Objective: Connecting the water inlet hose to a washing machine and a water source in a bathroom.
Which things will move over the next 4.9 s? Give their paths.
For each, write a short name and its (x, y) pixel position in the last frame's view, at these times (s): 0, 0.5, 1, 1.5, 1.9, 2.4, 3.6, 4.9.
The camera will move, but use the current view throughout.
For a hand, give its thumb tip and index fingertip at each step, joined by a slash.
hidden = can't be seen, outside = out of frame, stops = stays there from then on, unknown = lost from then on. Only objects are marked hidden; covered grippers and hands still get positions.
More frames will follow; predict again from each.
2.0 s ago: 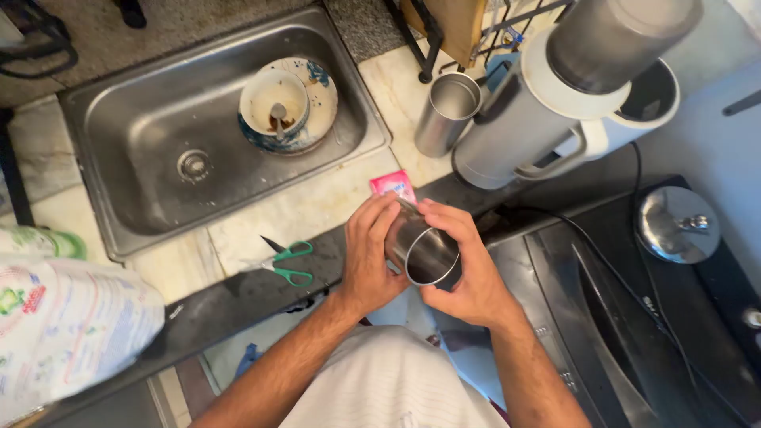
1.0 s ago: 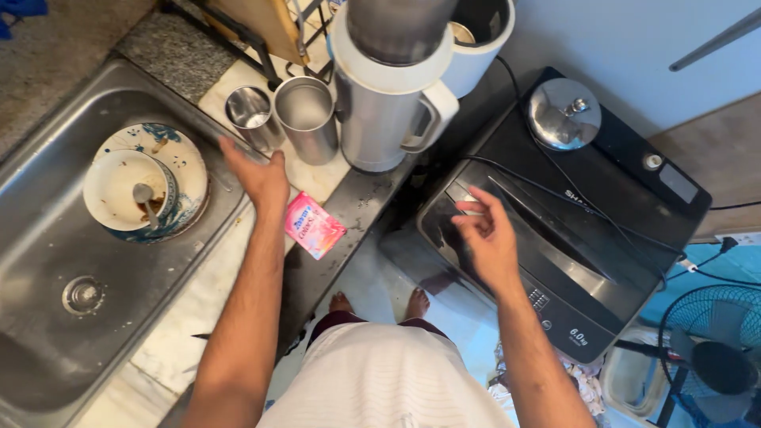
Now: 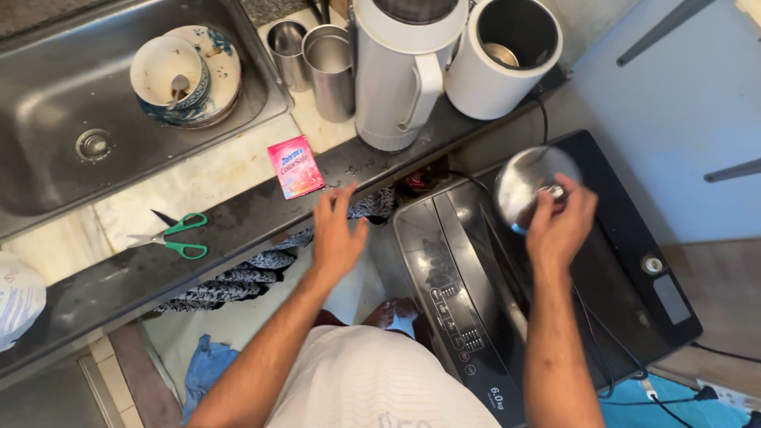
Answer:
steel pot lid: (535, 188) (346, 189) (339, 138) stops
pink bleach sachet: (295, 166) (274, 159) (268, 170) stops
black rice cooker power cord: (546, 125) (546, 125) (546, 125) (546, 125) (546, 125) (614, 160) (650, 212) (717, 196)
black washing machine power cord: (505, 232) (505, 232) (505, 232) (505, 232) (505, 232) (695, 226) (732, 325) outside
left hand: (363, 222)/(352, 184) (311, 191)/(304, 172) (354, 248)/(367, 228) (478, 240)/(498, 215) (587, 216)/(588, 193) (583, 192)/(581, 170) (644, 244)/(649, 237) (586, 266)/(593, 251)
right hand: (547, 192)/(559, 176) (361, 191)/(362, 173) (381, 213)/(383, 195) (531, 298)/(539, 289) (595, 289)/(600, 276) (595, 222)/(604, 213) (602, 359)/(602, 359) (649, 221)/(641, 224)

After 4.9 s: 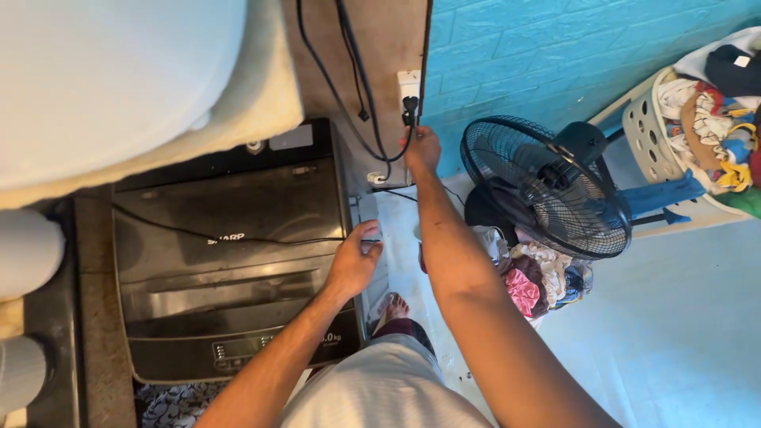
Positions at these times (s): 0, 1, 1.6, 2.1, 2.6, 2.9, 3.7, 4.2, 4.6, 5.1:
black rice cooker power cord: (238, 238) (238, 238) (238, 238) (238, 238) (238, 238) (238, 238) (247, 121) (225, 271) (48, 138) (15, 145)
black washing machine power cord: (404, 194) (445, 151) stops
left hand: (378, 246)/(374, 223) (367, 234)/(361, 209) (270, 307)/(209, 267) (124, 386)/outside (129, 275)/outside (127, 311)/outside (215, 319)/(177, 299) (147, 387)/(124, 357) outside outside
right hand: (407, 126)/(408, 131) (390, 133)/(396, 129) (354, 232)/(343, 217) (289, 89)/(277, 17) unknown

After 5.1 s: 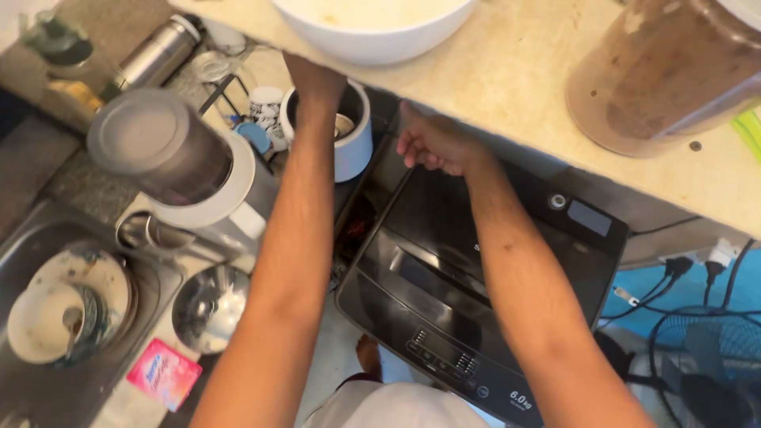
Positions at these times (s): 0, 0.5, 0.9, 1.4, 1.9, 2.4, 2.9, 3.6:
black Sharp washing machine: (476, 279) (476, 279) (543, 279) (584, 269) (605, 275) (598, 290) (518, 307) (448, 272)
black rice cooker power cord: (380, 101) (424, 116) stops
left hand: (341, 25)/(325, 12) (411, 208)/(390, 174) (422, 212)/(417, 219) (450, 206)/(427, 218) (461, 218)/(435, 233) (438, 290)/(432, 300) (389, 397)/(409, 380) (387, 409)/(397, 387)
right hand: (419, 97)/(411, 145) (566, 258)/(554, 256) (665, 304)/(629, 295) (688, 283)/(651, 268) (693, 275)/(664, 260) (688, 238)/(658, 232) (588, 199)/(564, 205) (486, 151)/(475, 165)

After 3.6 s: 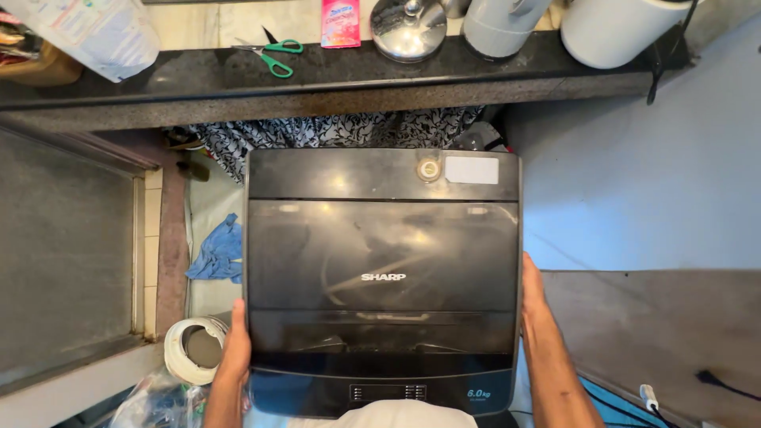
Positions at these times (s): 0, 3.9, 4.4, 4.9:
black Sharp washing machine: (383, 279) (402, 94) stops
white drain hose: hidden (454, 46) (366, 77) (352, 81)
left hand: (237, 301)/(264, 305) (433, 141)/(437, 127) (442, 154)/(439, 135) (339, 94)/(323, 69)
right hand: (519, 249)/(499, 250) (465, 56)/(476, 42) (368, 77)/(366, 66) (350, 88)/(347, 78)

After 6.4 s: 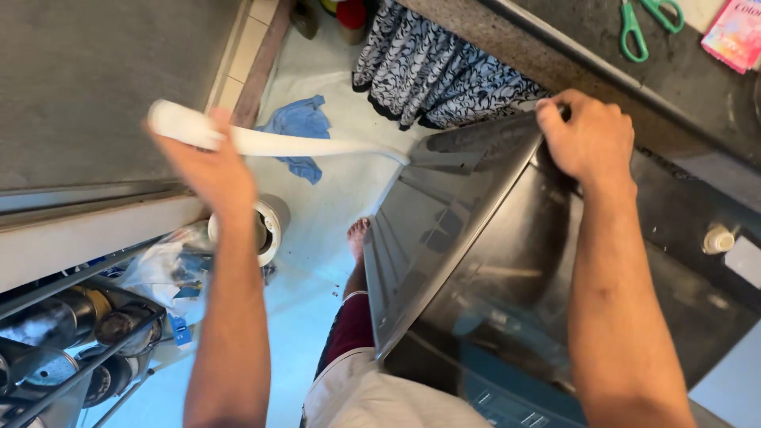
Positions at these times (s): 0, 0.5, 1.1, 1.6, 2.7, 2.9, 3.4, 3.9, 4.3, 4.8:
black Sharp washing machine: (559, 273) (559, 273) (559, 273) (559, 273) (532, 368) (551, 386) outside (608, 421) (574, 345) (575, 323)
white drain hose: (274, 144) (390, 151) (383, 134) (379, 116) hidden hidden hidden hidden hidden hidden
left hand: (225, 116)/(173, 112) (454, 173)/(446, 142) (457, 182)/(460, 158) (438, 179)/(443, 146) (392, 211)/(351, 210) (401, 254)/(377, 223) (495, 346)/(513, 317) (466, 322)/(484, 294) (444, 240)/(409, 215) (444, 222)/(441, 226)
right hand: (541, 106)/(553, 104) (554, 136)/(561, 117) (580, 148)/(585, 126) (572, 145)/(580, 126) (557, 427)/(600, 427) (545, 415)/(589, 412) (537, 409)/(583, 404) (561, 415)/(602, 410) (616, 376)/(591, 348) (634, 348)/(608, 333)

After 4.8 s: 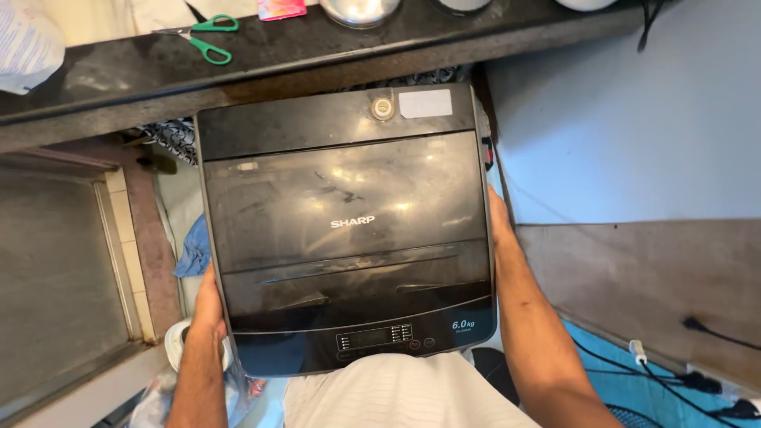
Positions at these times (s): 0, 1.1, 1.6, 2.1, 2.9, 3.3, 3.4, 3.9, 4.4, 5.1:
black Sharp washing machine: (351, 232) (342, 239) (296, 224) (296, 224) (296, 224) (283, 252) (289, 250) (372, 203) stops
coiled white inlet hose: hidden hidden hidden hidden hidden (224, 322) (224, 322) (224, 322) (327, 183) (314, 149)
left hand: (212, 259)/(241, 256) (208, 268)/(228, 263) (214, 243)/(228, 246) (172, 271)/(179, 268) (260, 313)/(274, 278) (234, 301)/(241, 244) (232, 271)/(231, 204) (255, 215)/(256, 192) (264, 212)/(267, 190) (280, 209)/(288, 183)
right hand: (486, 182)/(467, 189) (474, 195)/(462, 204) (316, 255)/(315, 228) (205, 264)/(200, 238) (272, 290)/(281, 280) (247, 250)/(261, 248) (249, 205)/(258, 201) (378, 211)/(400, 207) (336, 190)/(379, 209) (353, 167)/(353, 170)

